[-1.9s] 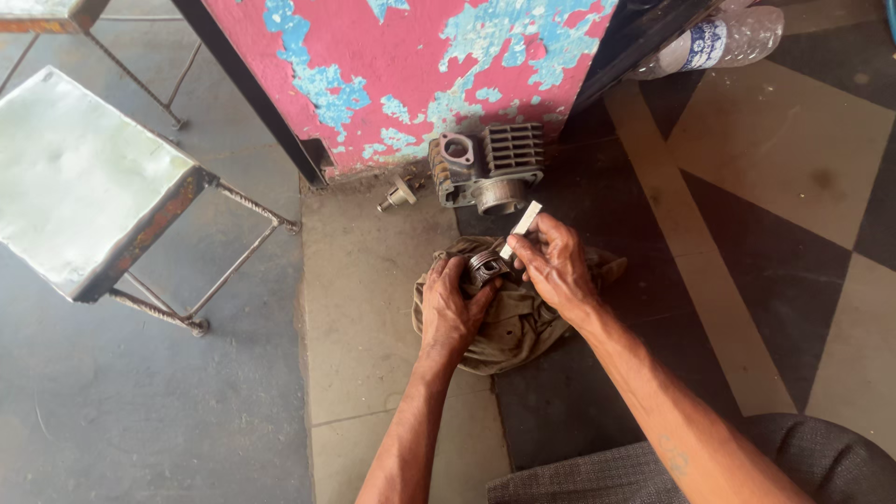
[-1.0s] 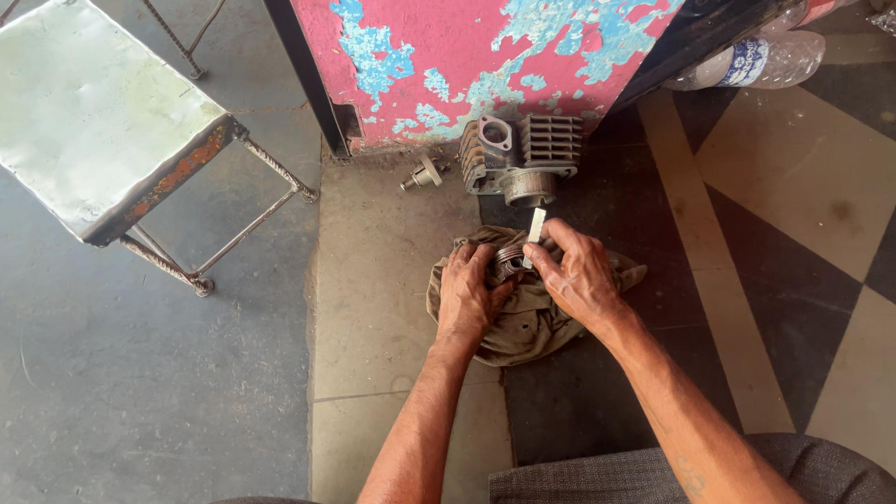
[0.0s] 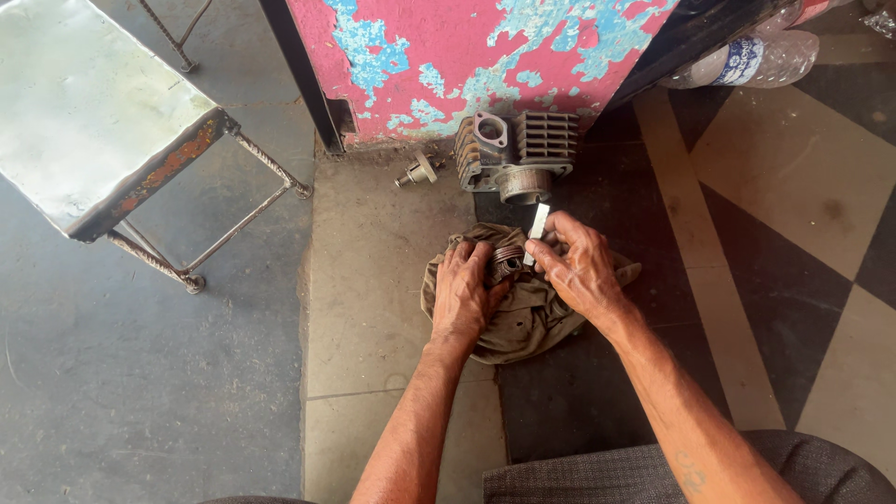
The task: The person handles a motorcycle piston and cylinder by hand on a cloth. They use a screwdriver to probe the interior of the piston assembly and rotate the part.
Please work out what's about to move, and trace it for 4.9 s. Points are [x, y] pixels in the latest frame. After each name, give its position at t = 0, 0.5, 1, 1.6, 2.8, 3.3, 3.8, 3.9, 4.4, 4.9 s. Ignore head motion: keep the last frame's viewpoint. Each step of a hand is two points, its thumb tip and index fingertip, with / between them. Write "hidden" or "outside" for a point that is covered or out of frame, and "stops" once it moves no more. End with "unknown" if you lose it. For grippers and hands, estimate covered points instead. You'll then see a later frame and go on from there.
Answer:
metal piston: [507, 259] [508, 261] [428, 219] [504, 266] [504, 269] [503, 268] [504, 267] [503, 267] [499, 265] [496, 262]
olive-brown cloth rag: [515, 300] [515, 300] [492, 296] [516, 298] stops
narrow sandpaper strip: [536, 232] [577, 236] [636, 257] stops
green-handled screwdriver: hidden hidden hidden hidden [571, 302] [565, 293] [567, 296] [567, 299] [561, 300] [542, 264]
left hand: [506, 286]/[493, 252] [504, 287]/[492, 252] [444, 219]/[428, 220] [504, 289]/[494, 257] [495, 286]/[489, 262] [498, 287]/[489, 258] [493, 283]/[489, 263] [492, 281]/[489, 261] stops
right hand: [528, 243]/[535, 242] [577, 234]/[579, 236] [540, 305]/[570, 254] [566, 322]/[584, 291] [579, 318]/[573, 290] [576, 308]/[574, 284] [573, 299]/[571, 296] [573, 301]/[568, 306] [576, 310]/[564, 305] [545, 265]/[555, 257]

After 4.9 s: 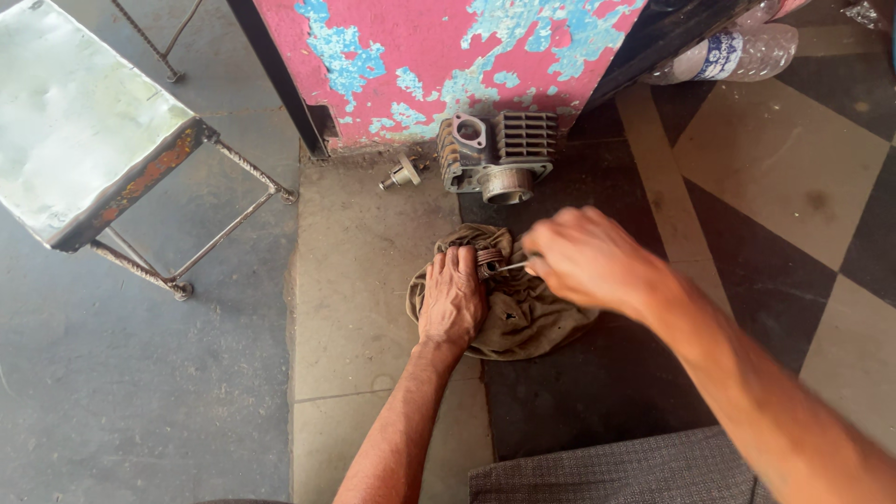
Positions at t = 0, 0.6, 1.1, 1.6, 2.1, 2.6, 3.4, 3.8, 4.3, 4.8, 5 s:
green-handled screwdriver: [529, 262] [545, 266] [550, 289] [537, 289] [540, 253] [527, 264] [546, 281] [560, 278] [543, 282] stops
right hand: [532, 263]/[542, 255] [551, 258]/[552, 264] [558, 291]/[547, 296] [540, 296]/[542, 294] [549, 255]/[543, 242] [536, 265]/[542, 263] [556, 279]/[549, 288] [562, 285]/[559, 277] [546, 292]/[547, 280] stops

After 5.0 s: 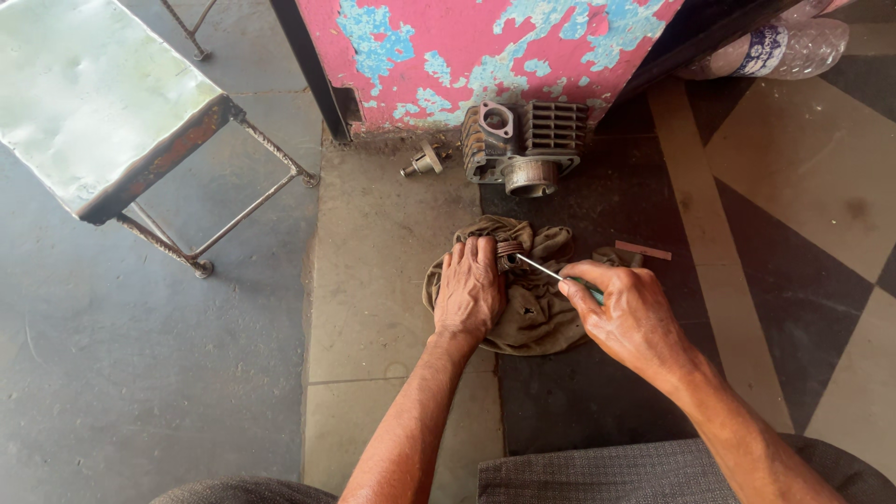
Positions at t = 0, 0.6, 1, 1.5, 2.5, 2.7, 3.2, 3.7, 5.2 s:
narrow sandpaper strip: [643, 249] [643, 249] [643, 249] [643, 249] [636, 247] [640, 256] [658, 314] [649, 319] [511, 232]
green-handled screwdriver: [563, 279] [569, 268] [556, 266] [566, 259] [578, 317] stops
left hand: [495, 271]/[492, 251] [493, 258]/[483, 240] [493, 258]/[482, 240] [495, 260]/[483, 239] [501, 259]/[486, 237] [501, 256]/[486, 238] [496, 254]/[483, 230] [495, 255]/[478, 232] [503, 256]/[496, 229]
right hand: [564, 288]/[566, 276] [570, 277]/[567, 271] [557, 271]/[559, 264] [571, 274]/[570, 264] [623, 256]/[629, 244] [631, 263]/[636, 257] [633, 280]/[641, 260] [652, 305]/[659, 296] [517, 230]/[511, 219]

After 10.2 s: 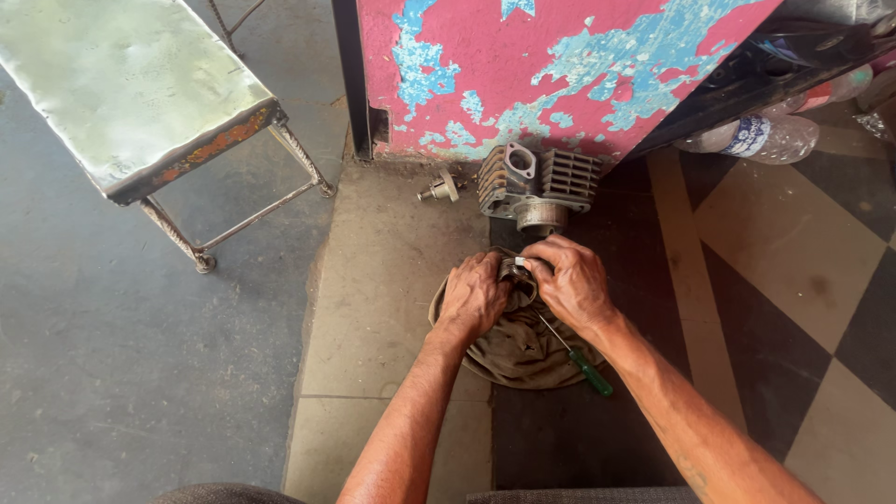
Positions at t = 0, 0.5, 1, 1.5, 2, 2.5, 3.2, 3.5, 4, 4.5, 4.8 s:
narrow sandpaper strip: [522, 262] [522, 263] [522, 266] [521, 264] [521, 262] [522, 262] [523, 262] [535, 265] [555, 270] [540, 275] [537, 272]
right hand: [524, 261]/[525, 255] [525, 262]/[522, 255] [522, 265]/[522, 255] [566, 263]/[559, 263] [522, 263]/[523, 254] [540, 261]/[540, 258] [530, 264]/[530, 260] [550, 261]/[544, 260] [553, 265]/[553, 262] [545, 280]/[539, 271] [539, 276]/[535, 269]

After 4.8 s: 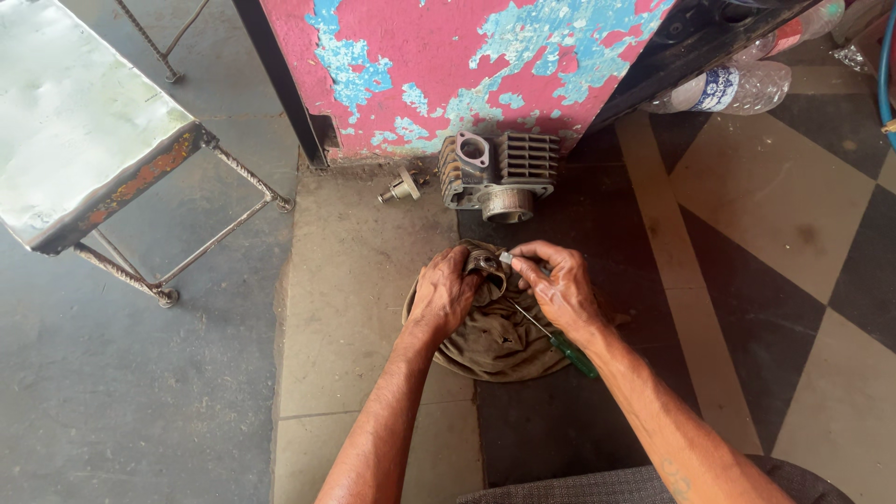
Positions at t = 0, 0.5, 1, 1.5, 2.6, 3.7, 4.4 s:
metal piston: [486, 274] [488, 273] [475, 272] [470, 265] stops
left hand: [478, 274]/[470, 258] [478, 272]/[470, 258] [487, 286]/[471, 249] [478, 298]/[464, 244] [486, 296]/[465, 237] stops

